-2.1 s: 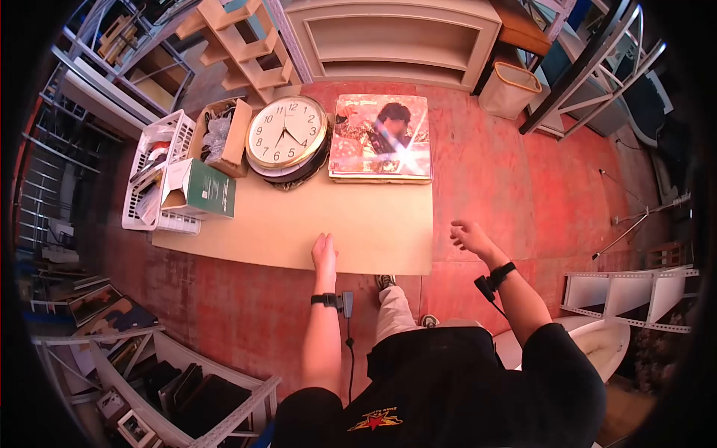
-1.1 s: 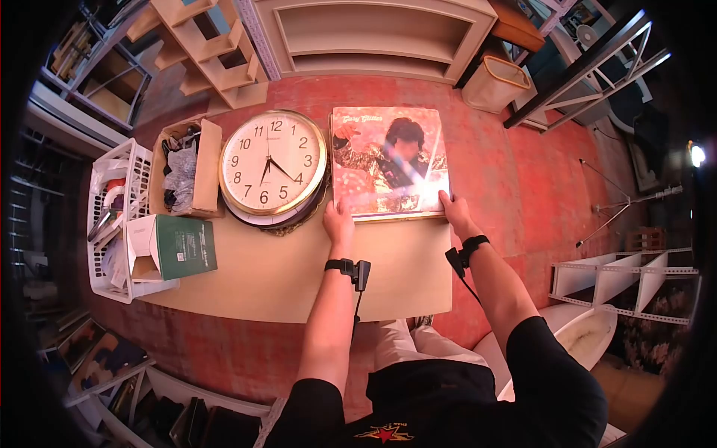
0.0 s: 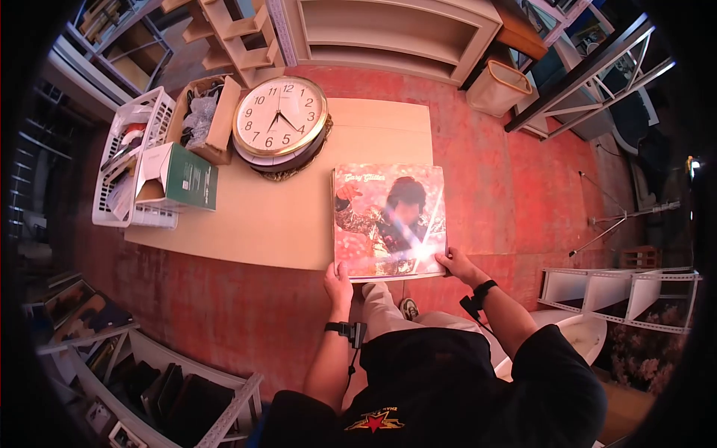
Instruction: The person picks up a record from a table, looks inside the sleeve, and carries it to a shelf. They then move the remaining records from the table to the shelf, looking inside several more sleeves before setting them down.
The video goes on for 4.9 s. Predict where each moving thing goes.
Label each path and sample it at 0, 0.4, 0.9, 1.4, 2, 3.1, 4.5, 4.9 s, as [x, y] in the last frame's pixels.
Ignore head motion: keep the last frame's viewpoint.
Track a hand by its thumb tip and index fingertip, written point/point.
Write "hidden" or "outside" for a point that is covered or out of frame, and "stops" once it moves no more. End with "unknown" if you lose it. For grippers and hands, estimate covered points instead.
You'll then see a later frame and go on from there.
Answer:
pink record sleeve with singer portrait: [390, 221] [404, 248] [406, 249] [406, 254] [403, 244] [414, 250] [451, 425] outside
left hand: [343, 262]/[341, 266] [355, 286]/[337, 281] [378, 371]/[368, 362] [371, 422]/[364, 417] [377, 418]/[369, 412] [392, 404]/[382, 399] [396, 437]/[392, 425] outside
right hand: [436, 254]/[437, 257] [440, 270]/[447, 252] [439, 267]/[441, 259] [438, 270]/[451, 254] [444, 253]/[442, 249] [441, 252]/[441, 254] [490, 387]/[481, 379] [469, 443]/[459, 441]

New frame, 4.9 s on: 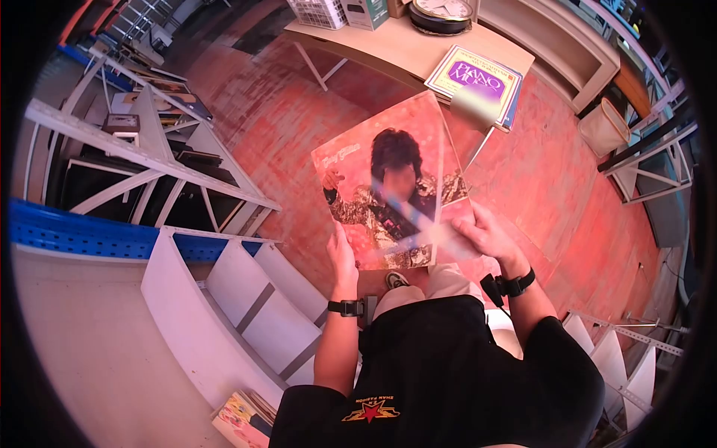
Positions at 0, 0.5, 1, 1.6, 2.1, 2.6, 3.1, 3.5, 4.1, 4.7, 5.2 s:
pink record sleeve with singer portrait: [392, 185] [310, 247] [288, 256] [272, 270] [272, 243] [203, 347] [246, 435] outside [240, 447] [241, 434] hidden
left hand: [336, 224]/[350, 230] [324, 233]/[340, 237] [315, 237]/[339, 235] [315, 239]/[344, 234] [293, 261]/[290, 259] [264, 359]/[248, 355] outside [259, 408]/[238, 410] [247, 388]/[237, 387] [271, 282]/[264, 275] [355, 175]/[357, 183]
right hand: [456, 224]/[446, 212] [372, 287]/[354, 252] [331, 277]/[314, 244] [321, 308]/[290, 284] [363, 215]/[349, 171] [268, 243]/[262, 228] [255, 323]/[262, 323] [266, 308]/[272, 307] [296, 265]/[299, 266] [372, 211]/[367, 205] [505, 172]/[498, 181]

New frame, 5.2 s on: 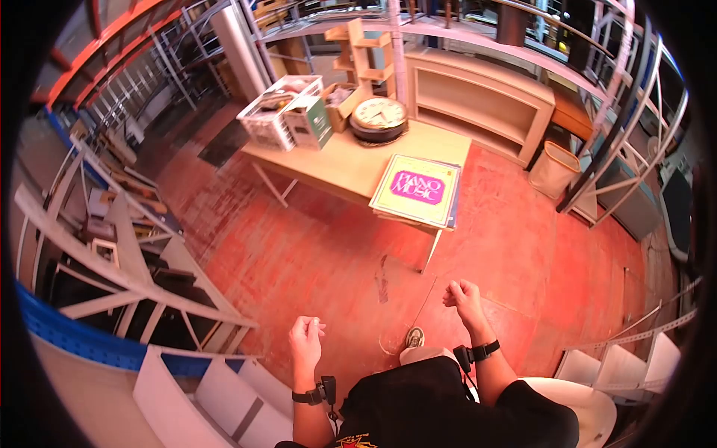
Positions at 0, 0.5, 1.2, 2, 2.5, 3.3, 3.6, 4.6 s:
yellow and purple Piano Music record: [417, 188] [417, 188] [417, 188] [415, 186] [418, 194] [418, 192] [418, 193] [427, 162]
left hand: [314, 318]/[317, 323] [399, 242]/[397, 248] [378, 206]/[376, 211] [366, 197]/[365, 192] [406, 211]/[396, 196] unknown
right hand: [452, 281]/[447, 291] [499, 254]/[492, 262] [468, 227]/[463, 233] [430, 211]/[443, 200] [427, 222]/[440, 215] [445, 203]/[452, 202] [448, 206]/[453, 204] [443, 159]/[445, 159]

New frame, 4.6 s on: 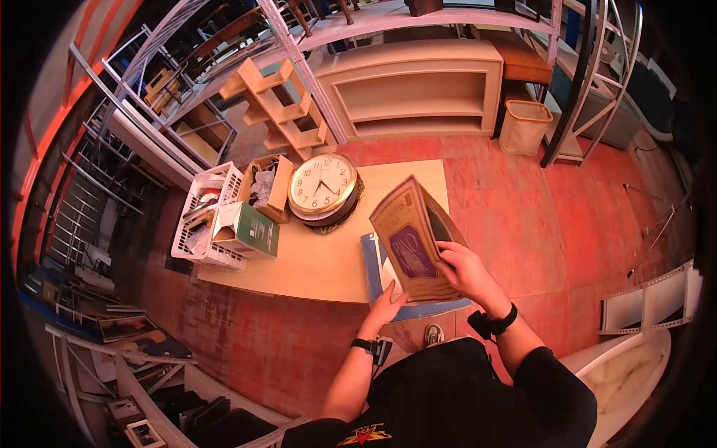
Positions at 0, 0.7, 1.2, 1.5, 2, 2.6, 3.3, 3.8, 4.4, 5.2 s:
yellow and purple Piano Music record: [412, 246] [393, 262] [401, 266] [428, 241] [446, 263] [431, 268] [434, 267] [432, 260] [403, 276] [409, 264]
blue and white record sleeve: [383, 274] [383, 274] [383, 274] [383, 274] [387, 274] [376, 277] [377, 278] [375, 249] hidden hidden
left hand: [407, 296]/[391, 280] [384, 272]/[357, 246] [403, 266]/[378, 240] [444, 291]/[433, 264] [382, 297]/[368, 291] [375, 294]/[371, 293] [381, 291]/[375, 292] [391, 282]/[390, 279] [370, 288]/[368, 282] [370, 286]/[370, 281]
right hand: [441, 265]/[444, 261] [423, 295]/[417, 274] [425, 314]/[429, 267] [465, 266]/[459, 247] [484, 284]/[481, 271] [473, 283]/[470, 275] [474, 277]/[472, 272] [471, 274]/[471, 264] [453, 267]/[450, 259] [453, 272]/[452, 269]

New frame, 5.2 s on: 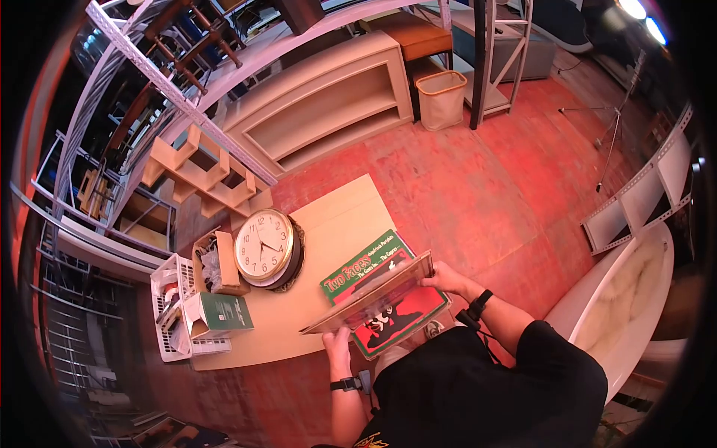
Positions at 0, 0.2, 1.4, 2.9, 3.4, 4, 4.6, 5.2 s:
yellow and purple Piano Music record: [372, 296] [370, 292] [406, 311] outside outside outside hidden hidden
left hand: [346, 327]/[344, 323] [344, 324]/[344, 322] [358, 297]/[365, 291] outside/[512, 447] [550, 413]/[556, 406] outside unknown
right hand: [419, 284]/[417, 280] [418, 281]/[417, 278] [434, 355]/[437, 350] outside outside outside unknown

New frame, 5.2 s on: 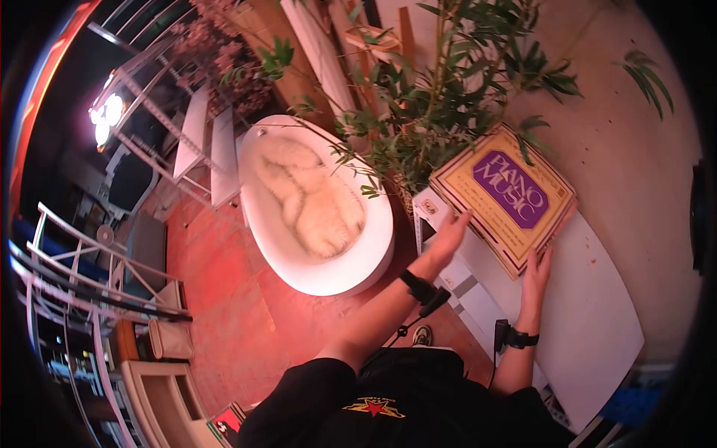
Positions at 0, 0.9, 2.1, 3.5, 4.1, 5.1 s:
yellow and purple Piano Music record: [507, 193] [511, 193] [473, 236] [498, 201] [509, 192] [419, 324]
left hand: [470, 210]/[458, 204] [488, 213]/[475, 204] [287, 355]/[289, 345] [332, 308]/[334, 300] [395, 277]/[397, 269] [263, 411]/[267, 404]
right hand: [532, 248]/[547, 239] [518, 240]/[544, 226] [480, 266]/[488, 251] [503, 249]/[516, 231] [504, 258]/[517, 235] [296, 378]/[300, 374]

